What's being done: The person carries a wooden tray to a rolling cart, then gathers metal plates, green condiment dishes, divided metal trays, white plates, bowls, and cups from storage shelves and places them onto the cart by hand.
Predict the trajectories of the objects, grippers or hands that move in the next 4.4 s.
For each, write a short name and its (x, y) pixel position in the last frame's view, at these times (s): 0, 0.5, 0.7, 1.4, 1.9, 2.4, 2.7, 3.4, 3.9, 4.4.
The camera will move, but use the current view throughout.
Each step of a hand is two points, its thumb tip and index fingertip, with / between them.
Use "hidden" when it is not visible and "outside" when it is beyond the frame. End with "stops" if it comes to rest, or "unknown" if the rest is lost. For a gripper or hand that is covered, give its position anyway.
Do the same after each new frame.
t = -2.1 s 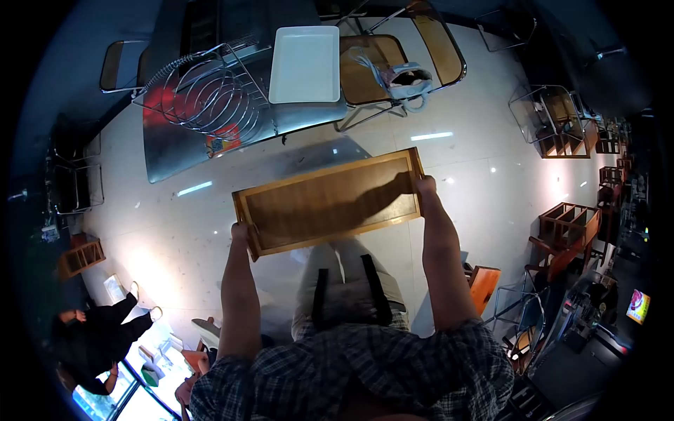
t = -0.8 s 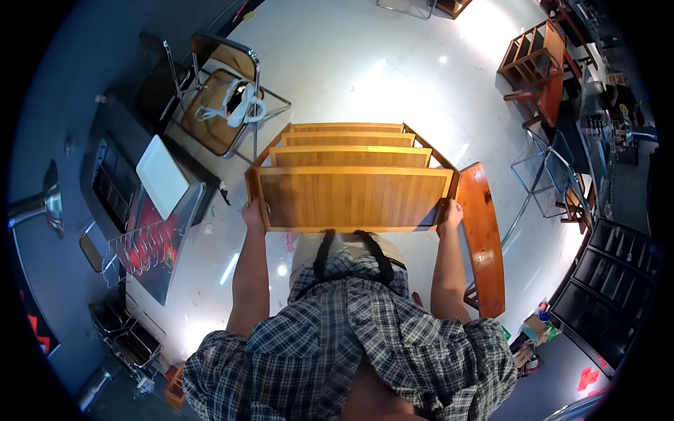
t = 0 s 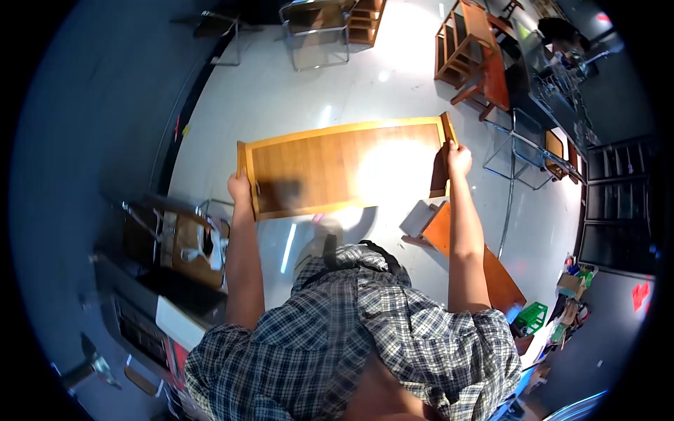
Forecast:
wooden rolling cart with tray top: (345, 167) (387, 98) (392, 85) (382, 76) (386, 70) (392, 59) (392, 57) (421, 24) (429, 21) (424, 32)
left hand: (242, 168)/(245, 173) (290, 104)/(294, 118) (311, 94)/(315, 107) (316, 106)/(321, 116) (379, 64)/(370, 60) (426, 45)/(421, 48) (425, 46)/(425, 47) (439, 13)/(437, 13) (427, 24)/(423, 22) (397, 39)/(387, 29)
right hand: (452, 140)/(456, 146) (467, 82)/(468, 84) (453, 68)/(455, 70) (419, 50)/(420, 46) (430, 65)/(432, 59) (431, 56)/(428, 51) (424, 57)/(422, 56) (437, 17)/(435, 18) (448, 14)/(448, 10) (436, 58)/(437, 60)

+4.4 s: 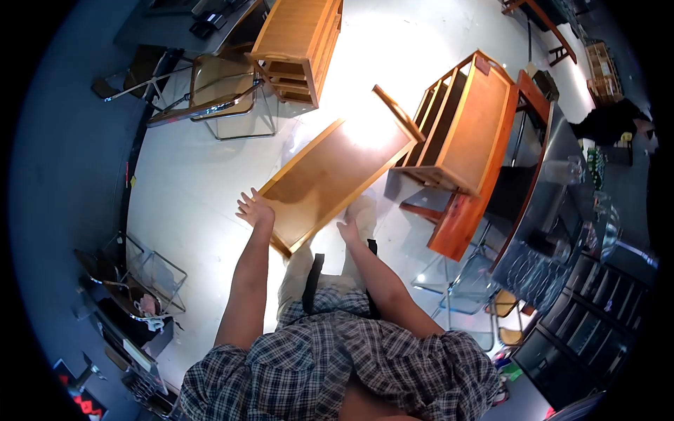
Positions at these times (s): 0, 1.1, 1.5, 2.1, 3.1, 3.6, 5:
wooden rolling cart with tray top: (335, 172) (330, 134) (359, 103) (392, 46) outside outside outside
left hand: (264, 208)/(253, 186) (285, 209)/(284, 201) (328, 176)/(328, 171) (371, 98)/(370, 105) (416, 6)/(417, 5) outside outside
right hand: (336, 222)/(348, 213) (306, 211)/(314, 199) (344, 183)/(352, 190) (375, 109)/(367, 108) (439, 14)/(441, 11) outside outside

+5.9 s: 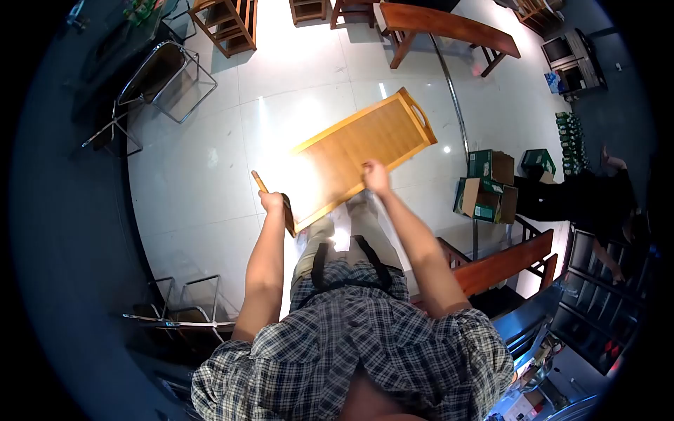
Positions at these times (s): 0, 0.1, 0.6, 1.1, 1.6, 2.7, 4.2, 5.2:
wooden rolling cart with tray top: (349, 159) (348, 157) (344, 152) (383, 122) (471, 84) (539, 67) (558, 39) outside
left hand: (274, 193)/(263, 188) (270, 190)/(259, 187) (262, 188)/(250, 185) (293, 141)/(284, 140) (396, 66)/(385, 65) (497, 33)/(488, 30) (537, 13)/(535, 11) outside
right hand: (368, 167)/(364, 163) (397, 148)/(398, 139) (412, 124)/(417, 117) (454, 104)/(454, 105) (524, 93)/(522, 94) (574, 93)/(573, 97) (578, 65)/(577, 66) (551, 13)/(552, 14)

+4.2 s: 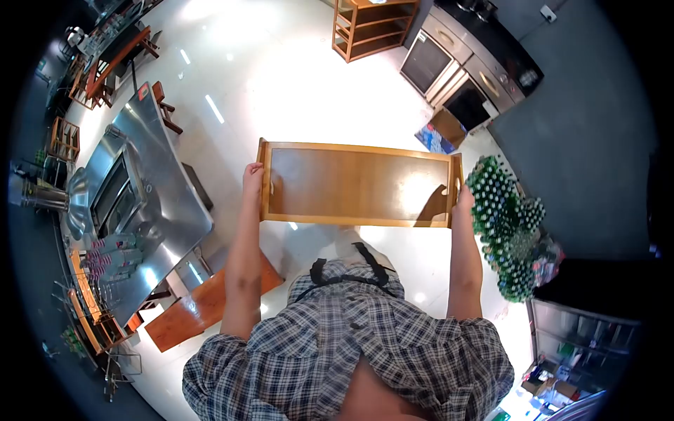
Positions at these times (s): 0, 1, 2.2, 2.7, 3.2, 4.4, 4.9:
wooden rolling cart with tray top: (360, 184) (312, 37) outside outside outside stops
left hand: (263, 169)/(261, 163) (242, 28)/(242, 29) outside outside outside outside outside
right hand: (462, 184)/(457, 190) (382, 13)/(382, 14) outside outside outside outside outside

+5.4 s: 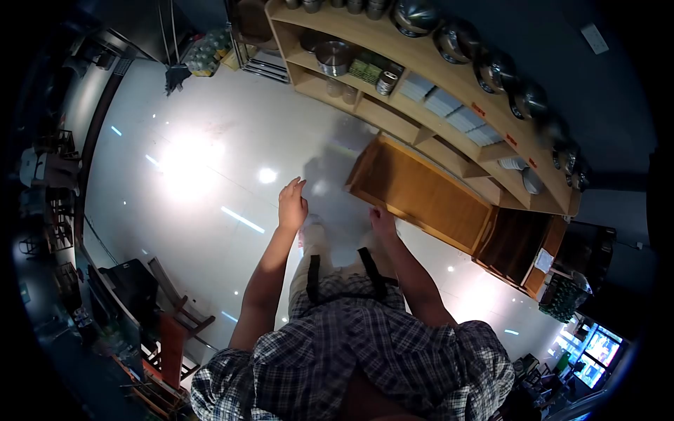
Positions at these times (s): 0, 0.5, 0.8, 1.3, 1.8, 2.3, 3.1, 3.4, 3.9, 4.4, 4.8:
left hand: (300, 200)/(303, 182) (268, 130)/(275, 122) (274, 84)/(283, 76) (309, 58)/(309, 49) (321, 59)/(320, 53) (320, 54)/(319, 51) (323, 61)/(332, 53) (325, 70)/(331, 63) (323, 66)/(328, 61) (322, 61)/(328, 58) (319, 66)/(325, 62)
right hand: (370, 211)/(372, 215) (323, 141)/(324, 153) (327, 104)/(327, 106) (342, 70)/(349, 67) (341, 66)/(348, 64) (342, 63)/(348, 63) (336, 64)/(345, 58) (332, 69)/(335, 61) (334, 68)/(334, 64) (335, 67)/(335, 66) (332, 68)/(331, 62)

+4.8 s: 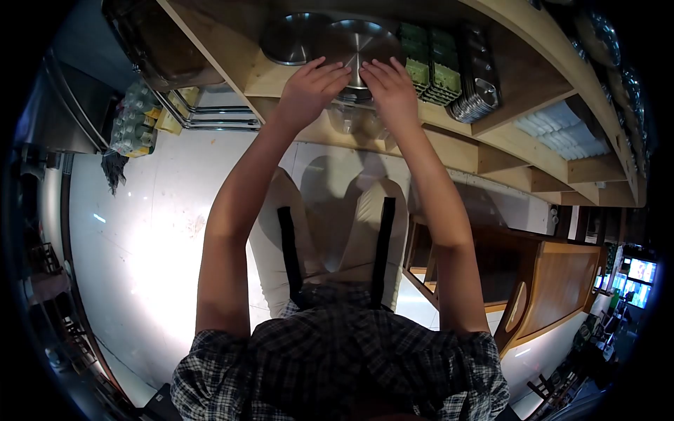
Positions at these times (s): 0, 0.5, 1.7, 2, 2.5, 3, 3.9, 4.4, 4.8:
small stack of round metal plates: (357, 53) (325, 81) (304, 61) (335, 63) (313, 66) (284, 69) (334, 78) (329, 71) (307, 69)
round metal plate: hidden (363, 47) (359, 55) (367, 65) hidden hidden hidden hidden hidden
round metal plate: hidden hidden hidden hidden (364, 46) (356, 56) (352, 57) hidden hidden
left hand: (333, 89)/(347, 76) (308, 111)/(330, 90) (293, 84)/(308, 68) (321, 85)/(341, 73) (306, 89)/(319, 75) (277, 96)/(288, 79) (318, 87)/(337, 65) (319, 89)/(335, 70) (299, 93)/(310, 80)
right hand: (372, 87)/(365, 72) (354, 110)/(342, 100) (373, 89)/(371, 84) (371, 93)/(375, 90) (359, 87)/(362, 63) (377, 88)/(366, 72) (370, 89)/(356, 75) (359, 105)/(344, 91) (372, 90)/(361, 68)

